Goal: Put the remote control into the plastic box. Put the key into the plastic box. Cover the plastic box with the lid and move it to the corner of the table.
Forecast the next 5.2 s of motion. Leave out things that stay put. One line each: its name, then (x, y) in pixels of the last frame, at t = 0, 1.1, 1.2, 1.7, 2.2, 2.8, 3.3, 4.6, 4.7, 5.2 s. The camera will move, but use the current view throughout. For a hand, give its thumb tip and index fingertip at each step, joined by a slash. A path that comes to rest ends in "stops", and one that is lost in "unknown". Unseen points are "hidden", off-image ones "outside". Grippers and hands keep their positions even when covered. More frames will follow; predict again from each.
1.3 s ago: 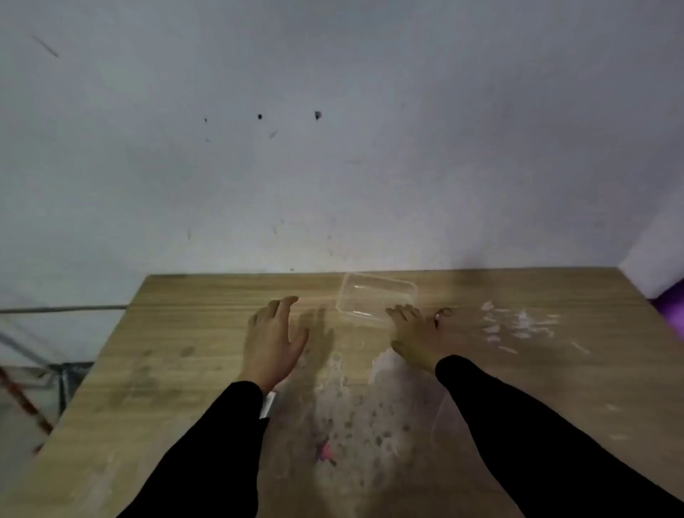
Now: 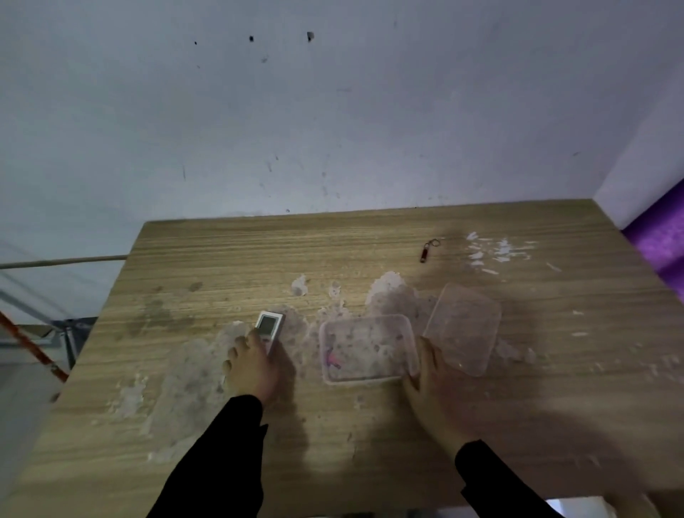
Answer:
white remote control: (264, 336) (372, 355) (373, 355) (376, 360) (372, 364) stops
small key with red fob: (426, 251) (425, 253) (424, 254) (379, 296) (373, 330) (373, 331) (377, 340) stops
clear plastic lid: (463, 328) (463, 328) (463, 328) (463, 328) (463, 328) (463, 328) (465, 319) (366, 342) stops
left hand: (272, 350)/(253, 337) (372, 384)/(363, 349) (371, 384)/(364, 351) (370, 367)/(358, 337) (356, 338)/(354, 332) (358, 334)/(352, 337) (339, 341)/(337, 323) (323, 337)/(319, 337) (322, 332)/(317, 342) (357, 343)/(336, 306)
right hand: (404, 372)/(412, 338) (423, 265)/(421, 248) (421, 262)/(422, 255) (382, 302)/(377, 293) (378, 329)/(374, 328) (384, 333)/(384, 334) (436, 353)/(444, 326) (409, 342)/(413, 313) (407, 345)/(409, 312) (381, 345)/(394, 311)

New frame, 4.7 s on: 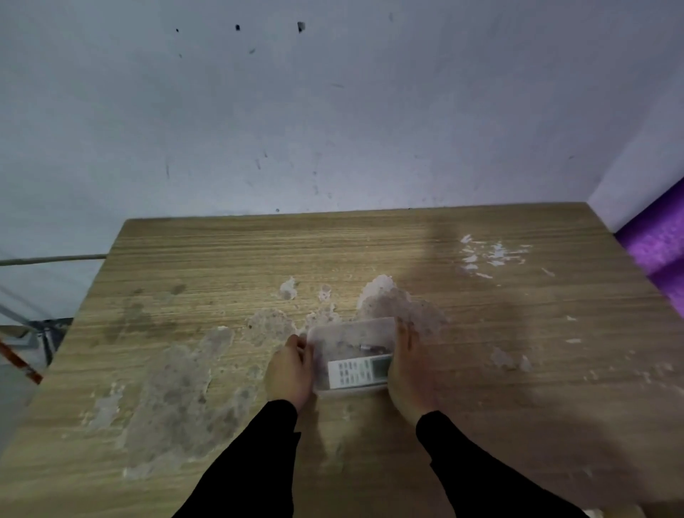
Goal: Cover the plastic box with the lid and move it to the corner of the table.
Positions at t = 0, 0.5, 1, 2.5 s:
clear plastic box: (354, 358) (354, 358) (352, 362) (563, 214)
white remote control: (360, 371) (360, 371) (355, 380) (566, 223)
small key with red fob: (369, 347) (369, 347) hidden (569, 199)
clear plastic lid: (354, 354) (354, 352) (354, 344) (605, 179)
left hand: (311, 339)/(306, 349) (347, 351)/(325, 312) (357, 358)/(335, 318) (541, 253)/(551, 223)
right hand: (399, 353)/(402, 318) (372, 352)/(386, 317) (365, 356)/(380, 322) (574, 249)/(582, 223)

